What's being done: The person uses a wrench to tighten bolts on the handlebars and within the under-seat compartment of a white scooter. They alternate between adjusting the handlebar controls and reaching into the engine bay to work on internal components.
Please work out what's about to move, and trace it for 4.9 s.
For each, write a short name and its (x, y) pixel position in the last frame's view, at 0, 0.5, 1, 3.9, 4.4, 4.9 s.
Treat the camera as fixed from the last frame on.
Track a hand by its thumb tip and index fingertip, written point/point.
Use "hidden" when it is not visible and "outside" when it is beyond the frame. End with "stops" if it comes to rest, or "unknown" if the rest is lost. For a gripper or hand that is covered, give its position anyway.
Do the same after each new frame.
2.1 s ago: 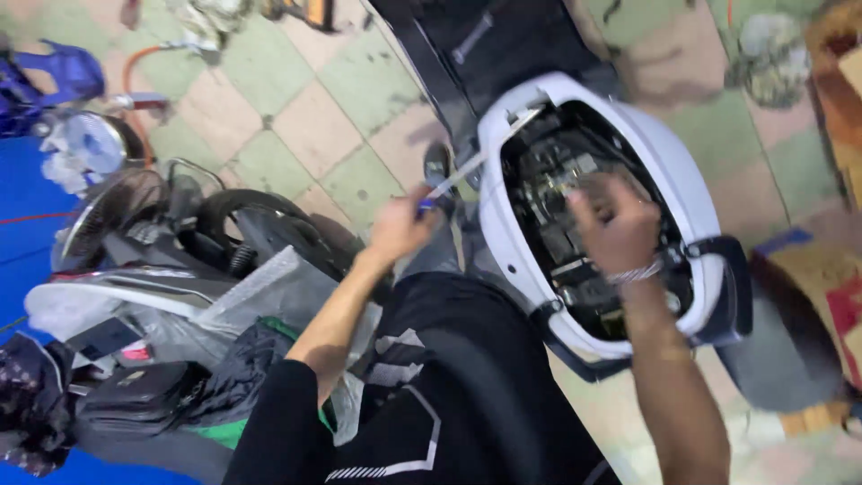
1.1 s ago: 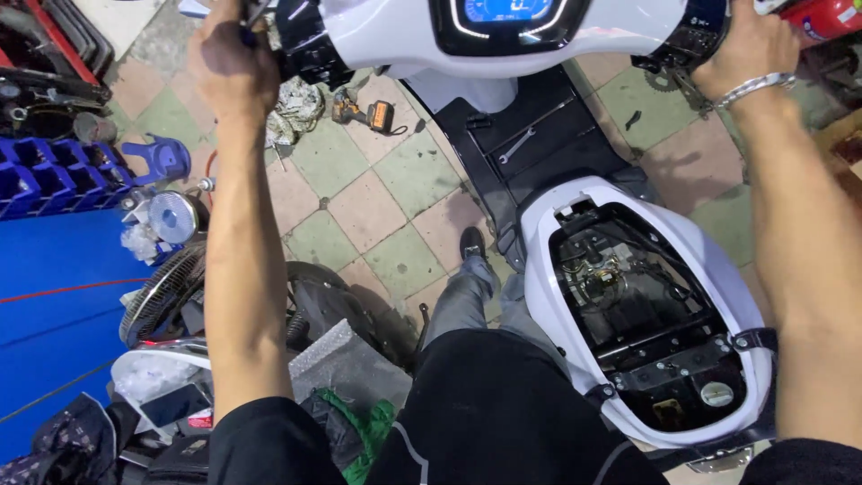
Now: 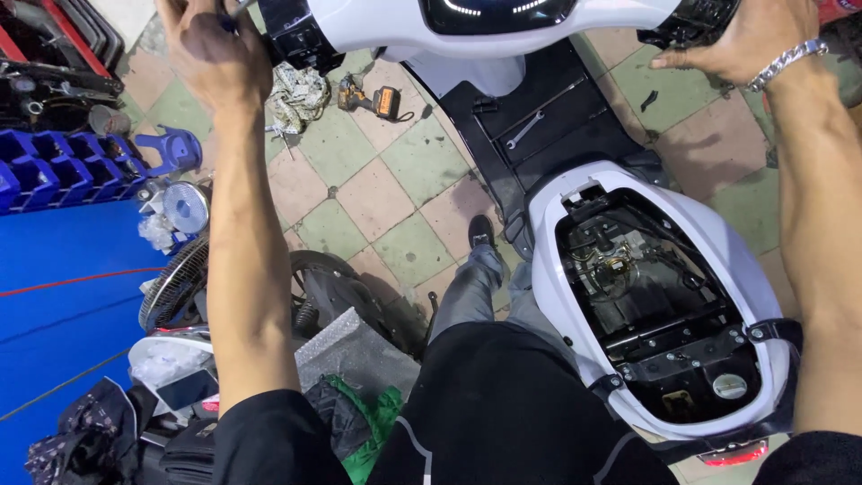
long blue-handled screwdriver: (240, 7) (242, 12) (265, 110) hidden hidden (270, 76)
left hand: (237, 8)/(234, 12) (250, 4)/outside (238, 60)/(219, 57) unknown

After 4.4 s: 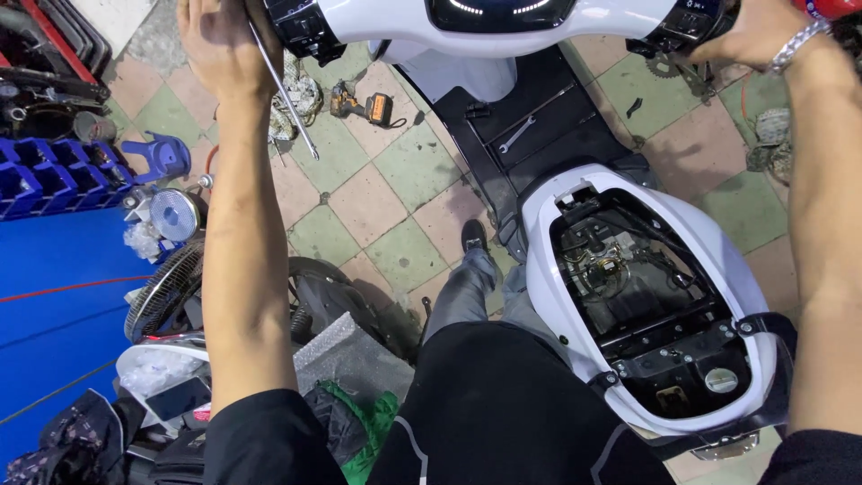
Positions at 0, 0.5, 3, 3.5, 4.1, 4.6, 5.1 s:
long blue-handled screwdriver: hidden (274, 74) (260, 87) stops
right hand: (678, 63)/outside (708, 56)/(724, 12) (726, 31)/(719, 5) (655, 58)/outside (709, 46)/(730, 19) (724, 37)/outside (723, 40)/(725, 17)

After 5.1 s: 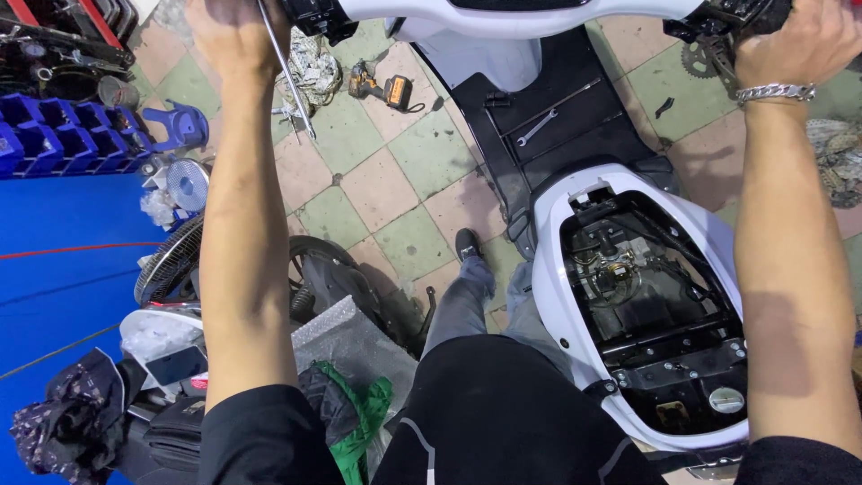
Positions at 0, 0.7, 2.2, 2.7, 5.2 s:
long blue-handled screwdriver: (283, 61) (282, 62) (289, 63) (298, 45) (543, 286)
left hand: outside/(246, 0) outside outside/(266, 1) outside outside
right hand: (788, 34)/(794, 9) (787, 30)/(798, 8) (730, 58)/(817, 3) (293, 39)/(289, 70) (521, 283)/(521, 267)

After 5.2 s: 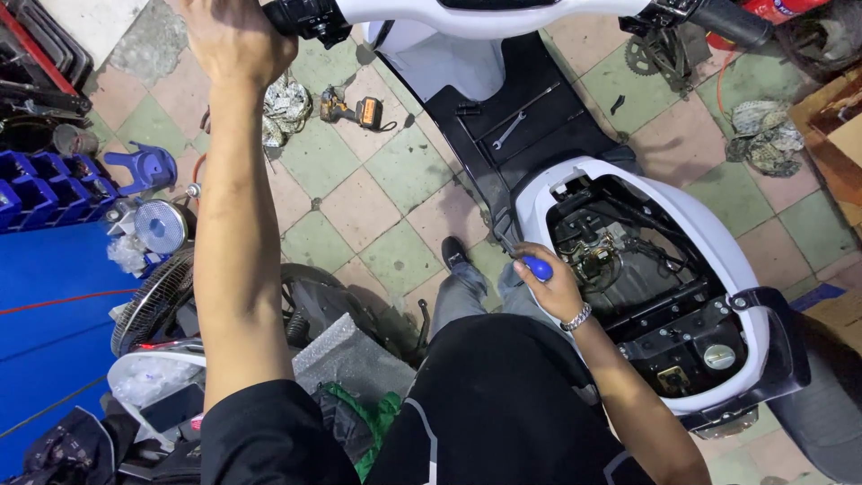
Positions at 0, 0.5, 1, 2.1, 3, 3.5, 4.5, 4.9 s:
long blue-handled screwdriver: (536, 267) (536, 259) (538, 264) (743, 330) (666, 279) stops
right hand: (516, 266)/(513, 252) (520, 262)/(519, 246) (522, 267)/(521, 252) (726, 312)/(735, 316) (665, 288)/(681, 281) stops

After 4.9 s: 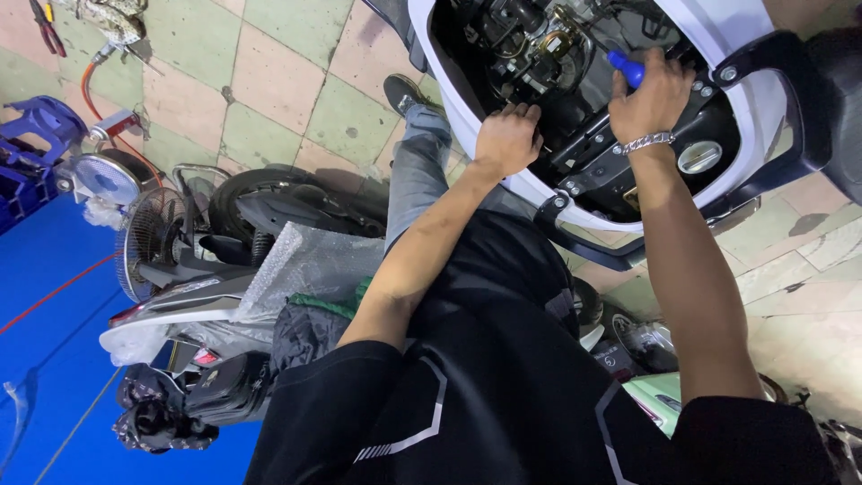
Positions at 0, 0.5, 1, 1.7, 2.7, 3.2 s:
right hand: (618, 73)/(640, 65) (617, 74)/(638, 64) (619, 72)/(638, 62) (619, 79)/(640, 66) (626, 105)/(640, 63) (628, 95)/(633, 79)

